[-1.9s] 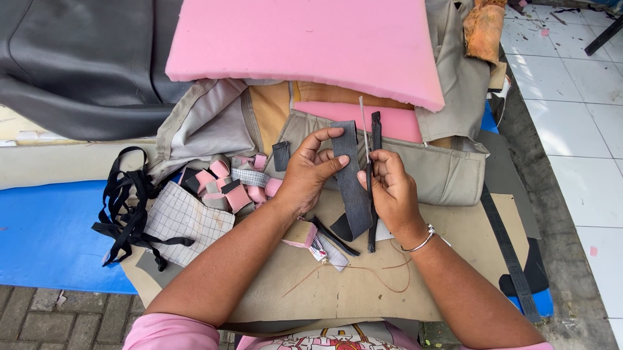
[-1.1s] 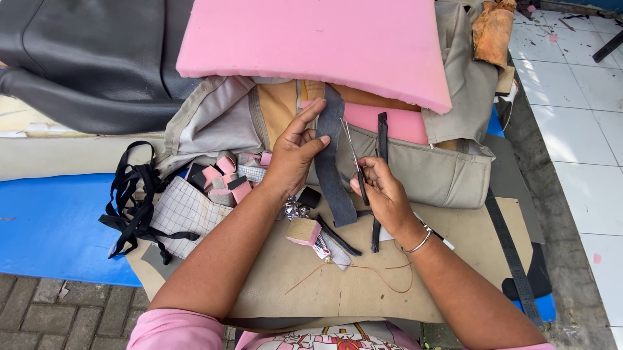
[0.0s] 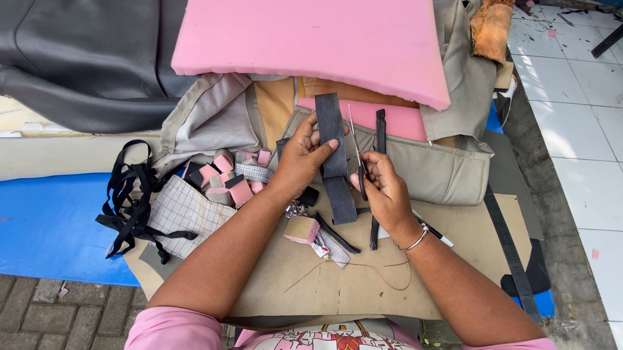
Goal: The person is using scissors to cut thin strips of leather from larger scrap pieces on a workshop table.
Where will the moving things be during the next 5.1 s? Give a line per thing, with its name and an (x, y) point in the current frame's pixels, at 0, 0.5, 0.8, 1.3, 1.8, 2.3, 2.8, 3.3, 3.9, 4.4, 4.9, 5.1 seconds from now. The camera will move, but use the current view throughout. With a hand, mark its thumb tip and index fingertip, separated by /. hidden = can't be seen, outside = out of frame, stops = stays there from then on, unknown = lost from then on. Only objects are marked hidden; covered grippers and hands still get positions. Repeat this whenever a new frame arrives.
black and orange scissors: (358, 158) (352, 162) (353, 160) (354, 161) (353, 161) (350, 161) (351, 162) (355, 158) (357, 162) (417, 93) (520, 38) (478, 69)
long wide dark gray leather strip: (334, 158) (333, 162) (339, 166) (339, 171) (341, 173) (339, 175) (339, 175) (342, 178) (341, 178) (369, 154) (398, 94) (376, 115)
left hand: (338, 141)/(327, 108) (325, 129)/(330, 129) (338, 137)/(335, 131) (340, 141)/(340, 138) (343, 145)/(344, 140) (340, 144)/(344, 142) (340, 146)/(343, 142) (348, 153)/(351, 148) (343, 146)/(345, 140) (366, 192)/(368, 178) (326, 148)/(324, 130) (315, 130)/(305, 117)
right hand: (356, 174)/(360, 158) (350, 180)/(355, 163) (350, 181)/(357, 163) (352, 178)/(358, 161) (351, 179)/(359, 163) (347, 182)/(355, 167) (349, 181)/(355, 166) (351, 180)/(358, 166) (347, 180)/(353, 159) (405, 103)/(413, 96) (499, 47)/(516, 37) (457, 85)/(476, 73)

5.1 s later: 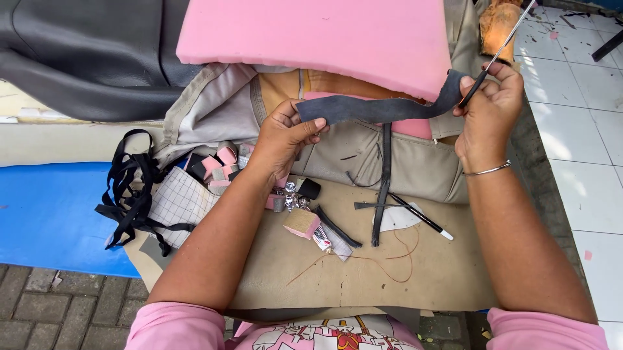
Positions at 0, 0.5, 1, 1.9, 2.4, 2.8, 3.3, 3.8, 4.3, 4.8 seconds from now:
black and orange scissors: (490, 66) (439, 110) (390, 153) (372, 120) (368, 116) (384, 111) (397, 68) (383, 56) outside (399, 62)
long wide dark gray leather strip: (385, 110) (370, 65) (377, 73) (380, 54) (382, 53) (368, 53) (374, 54) (371, 55) (361, 27) (384, 33)
left hand: (323, 123)/(313, 110) (340, 162)/(343, 130) (350, 152)/(354, 137) (354, 96)/(357, 68) (351, 94)/(350, 57) (337, 87)/(337, 43) (350, 102)/(360, 63) (357, 106)/(378, 60) (346, 90)/(350, 62) (353, 90)/(350, 60)
right hand: (467, 82)/(487, 71) outside (390, 164)/(384, 152) (373, 133)/(364, 131) (369, 131)/(361, 127) (383, 127)/(377, 117) (388, 77)/(391, 75) (382, 66)/(378, 68) outside (390, 74)/(390, 65)

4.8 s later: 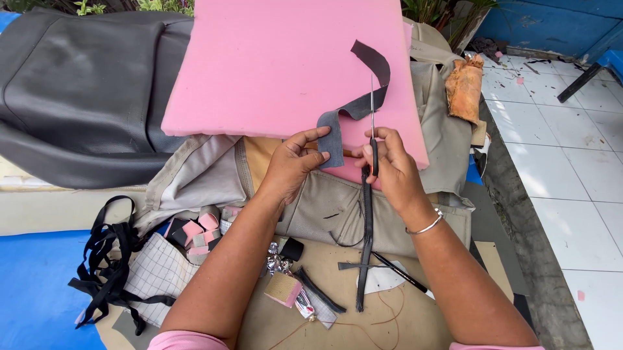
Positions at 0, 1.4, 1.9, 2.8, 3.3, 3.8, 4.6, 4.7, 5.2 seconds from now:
black and orange scissors: (373, 134) (358, 189) (364, 191) stops
left hand: (332, 157)/(329, 129) (351, 170)/(350, 134) (357, 171)/(354, 145) (357, 175)/(356, 148) (360, 173)/(355, 141) stops
right hand: (365, 145)/(365, 135) (358, 204)/(352, 195) (366, 208)/(358, 197) stops

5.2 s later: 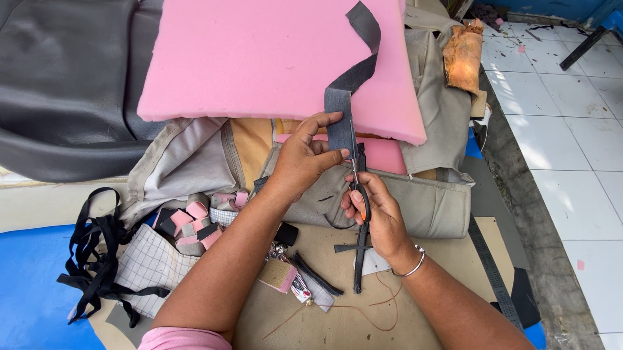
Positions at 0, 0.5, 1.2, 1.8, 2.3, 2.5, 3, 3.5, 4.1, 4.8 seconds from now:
black and orange scissors: (355, 173) (355, 174) (355, 175) (360, 174) (363, 171) (367, 169) (372, 167) (374, 166) (357, 175) (347, 182)
long wide dark gray leather strip: (352, 78) (350, 78) (349, 80) (351, 82) (351, 85) (354, 88) (358, 91) (362, 94) (345, 99) (343, 102)
left hand: (347, 155)/(341, 118) (345, 152)/(340, 120) (347, 151)/(340, 118) (350, 158)/(344, 118) (356, 164)/(352, 122) (359, 171)/(354, 129) (365, 178)/(361, 134) (370, 185)/(368, 142) (341, 150)/(344, 128) (341, 150)/(341, 130)
right hand: (356, 191)/(349, 179) (356, 192)/(349, 180) (356, 191)/(350, 181) (357, 190)/(352, 182) (359, 186)/(355, 179) (365, 182)/(357, 177) (369, 179)/(360, 175) (372, 176)/(364, 177) (353, 189)/(352, 186) (345, 195)/(343, 192)

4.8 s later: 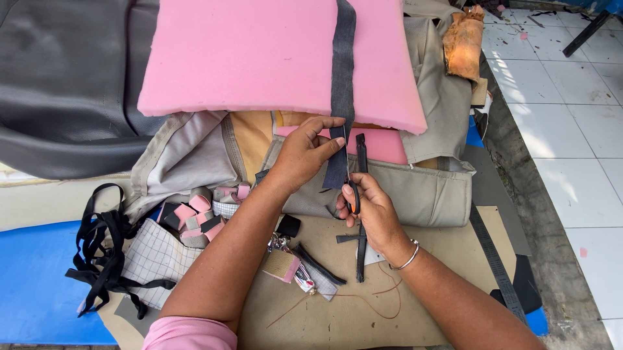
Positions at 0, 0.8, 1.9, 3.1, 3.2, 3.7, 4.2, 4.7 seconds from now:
black and orange scissors: (348, 173) (344, 175) (356, 170) (359, 169) (361, 169) (365, 167) stops
left hand: (341, 141)/(340, 121) (328, 146)/(331, 125) (348, 156)/(342, 130) (351, 153)/(345, 126) (354, 159)/(349, 131) (358, 159)/(354, 132) (361, 158)/(356, 130) (361, 162)/(357, 137)
right hand: (346, 186)/(343, 183) (344, 188)/(341, 186) (357, 181)/(348, 178) (355, 184)/(352, 177) (359, 179)/(353, 176) (361, 178)/(354, 174) (362, 179)/(356, 174) (364, 175)/(359, 171)

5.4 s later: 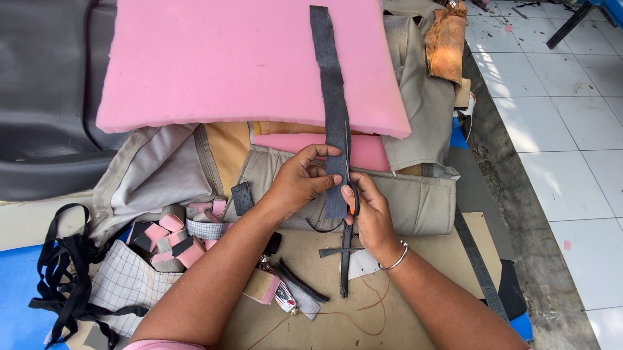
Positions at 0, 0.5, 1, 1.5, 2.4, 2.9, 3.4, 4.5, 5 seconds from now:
long wide dark gray leather strip: (335, 111) (335, 110) (335, 113) (339, 117) (338, 124) (335, 125) (340, 129) (337, 138) (338, 143)
left hand: (341, 179)/(337, 153) (336, 166)/(335, 153) (337, 171)/(334, 148) (339, 172)/(337, 147) (342, 182)/(342, 147) (338, 181)/(337, 141) (341, 187)/(342, 147) (333, 168)/(334, 143) (336, 169)/(336, 142)

